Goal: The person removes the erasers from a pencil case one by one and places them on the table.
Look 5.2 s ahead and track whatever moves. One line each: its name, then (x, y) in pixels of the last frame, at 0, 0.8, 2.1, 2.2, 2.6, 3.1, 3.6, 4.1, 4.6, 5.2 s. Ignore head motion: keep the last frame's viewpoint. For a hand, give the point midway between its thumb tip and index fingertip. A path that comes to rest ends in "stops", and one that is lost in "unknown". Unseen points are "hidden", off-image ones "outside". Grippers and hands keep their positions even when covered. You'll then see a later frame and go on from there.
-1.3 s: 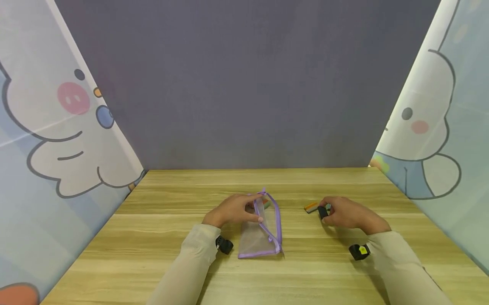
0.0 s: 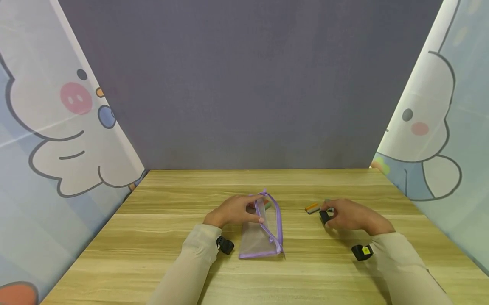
black eraser: (325, 217) (324, 226) stops
right hand: (327, 223) (327, 232) (315, 217) (314, 216) (307, 215) (301, 208) (295, 209) (289, 213) (282, 214) (277, 215)

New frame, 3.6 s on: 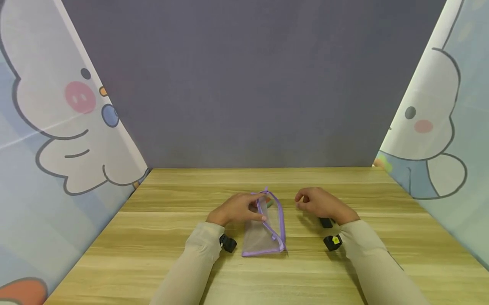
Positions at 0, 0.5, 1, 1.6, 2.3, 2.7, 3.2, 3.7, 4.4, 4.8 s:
right hand: (298, 206) (292, 211) (284, 211) (280, 213) (273, 214) (271, 213) stops

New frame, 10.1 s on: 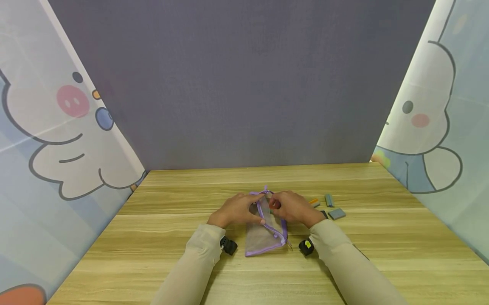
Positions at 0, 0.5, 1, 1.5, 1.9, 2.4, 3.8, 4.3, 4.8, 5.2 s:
green and orange eraser: (272, 208) (273, 209) (273, 210) (274, 211) (275, 212) (277, 211) (277, 209) (279, 207) (282, 203) (283, 200)
right hand: (271, 213) (273, 213) (273, 213) (273, 215) (275, 216) (276, 217) (278, 214) (277, 212) (281, 207) (283, 207)

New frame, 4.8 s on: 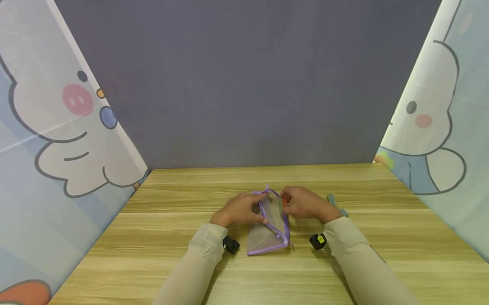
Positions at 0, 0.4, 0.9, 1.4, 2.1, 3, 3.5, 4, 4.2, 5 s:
green and orange eraser: (283, 203) (285, 200) (288, 198) (292, 199) (303, 201) (311, 201) (311, 204) (310, 210) (310, 211) (308, 218)
right hand: (283, 208) (285, 207) (287, 205) (292, 206) (302, 209) (310, 205) (310, 208) (309, 214) (310, 215) (307, 219)

